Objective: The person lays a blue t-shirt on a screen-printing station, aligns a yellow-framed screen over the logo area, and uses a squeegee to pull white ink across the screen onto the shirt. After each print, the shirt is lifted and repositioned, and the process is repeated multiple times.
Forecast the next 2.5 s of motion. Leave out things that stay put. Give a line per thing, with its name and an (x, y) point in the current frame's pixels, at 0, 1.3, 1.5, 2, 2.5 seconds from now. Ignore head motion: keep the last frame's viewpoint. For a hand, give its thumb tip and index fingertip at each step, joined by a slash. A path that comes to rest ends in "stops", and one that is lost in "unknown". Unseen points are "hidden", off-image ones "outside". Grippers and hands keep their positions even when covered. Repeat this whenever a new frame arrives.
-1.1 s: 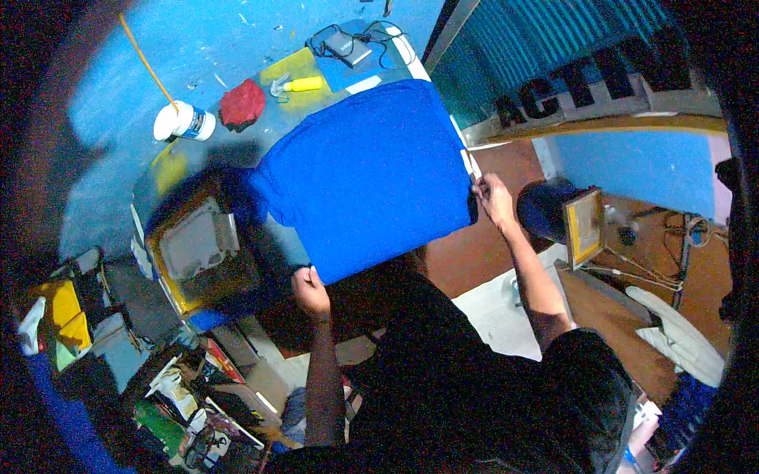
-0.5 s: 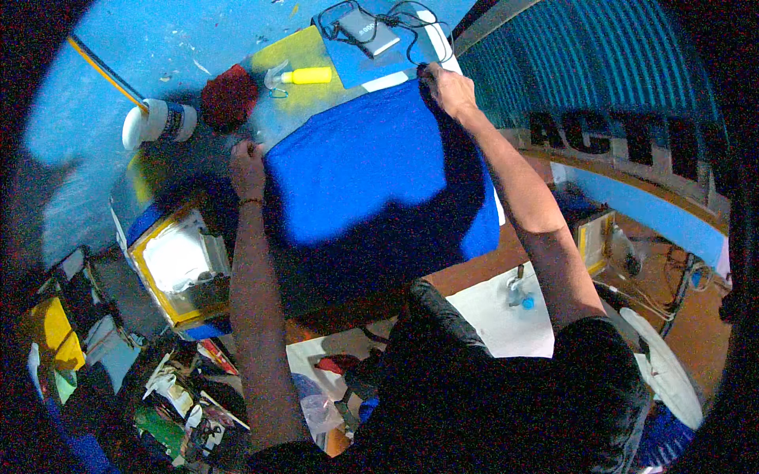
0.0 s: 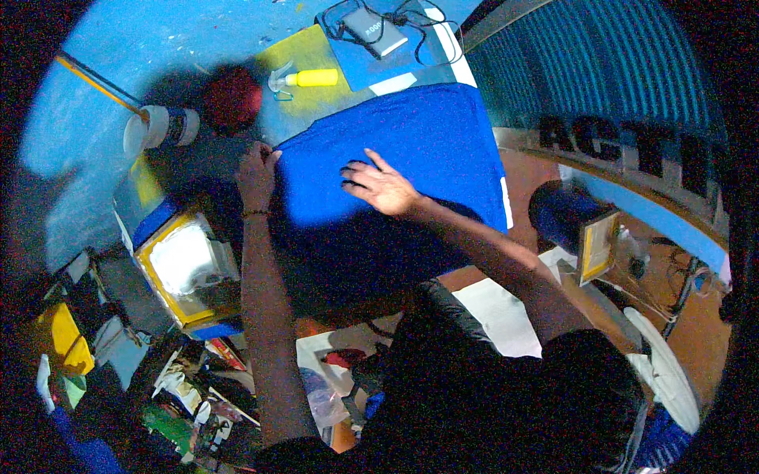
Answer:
left hand: (280, 153)/(269, 153) (363, 276)/(344, 255) (352, 291)/(327, 275) (342, 330)/(329, 321) (272, 350)/(258, 347)
right hand: (360, 192)/(345, 184) (464, 212)/(477, 185) (484, 220)/(498, 195) (349, 274)/(327, 262) (254, 245)/(229, 252)

